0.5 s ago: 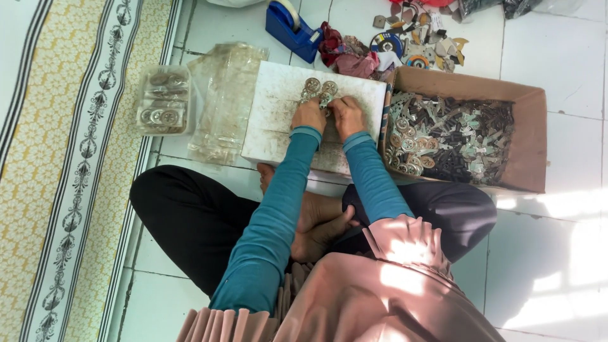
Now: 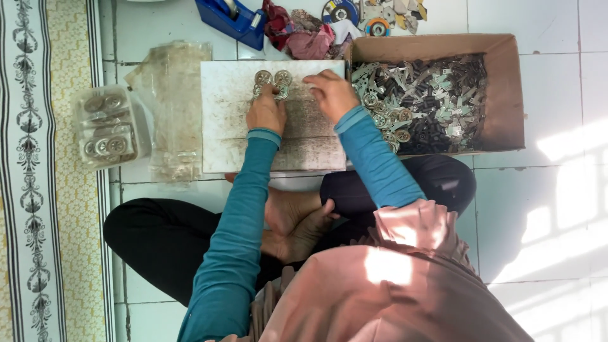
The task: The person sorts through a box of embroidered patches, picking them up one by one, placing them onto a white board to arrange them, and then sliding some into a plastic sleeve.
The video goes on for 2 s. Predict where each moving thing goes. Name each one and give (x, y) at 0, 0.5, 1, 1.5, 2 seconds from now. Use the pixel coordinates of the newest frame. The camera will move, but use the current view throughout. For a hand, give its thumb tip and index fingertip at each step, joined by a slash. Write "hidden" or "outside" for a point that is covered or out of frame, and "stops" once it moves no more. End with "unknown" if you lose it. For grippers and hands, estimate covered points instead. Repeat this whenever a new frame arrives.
round gold embroidered patch: hidden (393, 119) (377, 113) (348, 119) (279, 134)
left hand: (283, 102)/(278, 93) (381, 126)/(383, 114) (373, 116)/(371, 103) (347, 122)/(346, 106) (278, 141)/(270, 128)
right hand: (313, 89)/(306, 83) (396, 123)/(402, 115) (384, 115)/(385, 111) (354, 117)/(354, 111) (283, 127)/(282, 122)

